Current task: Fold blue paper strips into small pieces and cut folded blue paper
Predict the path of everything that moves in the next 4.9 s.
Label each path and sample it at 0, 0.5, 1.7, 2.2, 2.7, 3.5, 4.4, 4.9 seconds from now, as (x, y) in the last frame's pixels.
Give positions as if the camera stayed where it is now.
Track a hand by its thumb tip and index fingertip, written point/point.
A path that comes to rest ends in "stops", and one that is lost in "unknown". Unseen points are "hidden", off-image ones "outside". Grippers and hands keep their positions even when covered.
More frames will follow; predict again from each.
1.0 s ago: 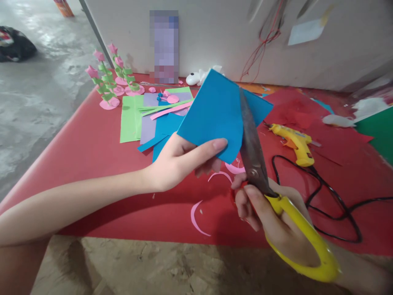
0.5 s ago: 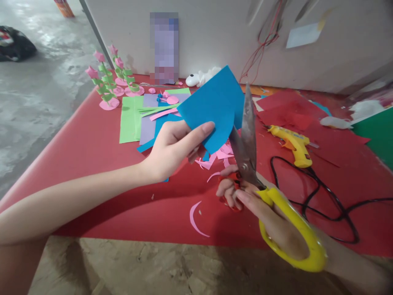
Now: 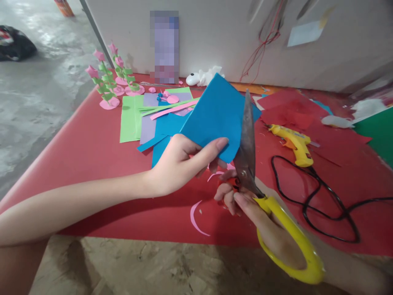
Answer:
folded blue paper: (220, 115) (217, 127) (213, 123) (212, 127) (214, 120) (218, 107) (216, 108) (226, 125)
left hand: (240, 138)/(208, 177) (238, 152)/(222, 176) (229, 148)/(218, 173) (233, 150)/(218, 176) (232, 148)/(215, 176) (238, 147)/(206, 163) (223, 146)/(196, 158) (235, 150)/(206, 177)
right hand: (231, 190)/(219, 197) (235, 190)/(229, 203) (233, 191)/(220, 193) (233, 192)/(224, 196) (236, 191)/(224, 192) (240, 189)/(231, 192) (232, 188)/(226, 194) (229, 189)/(222, 198)

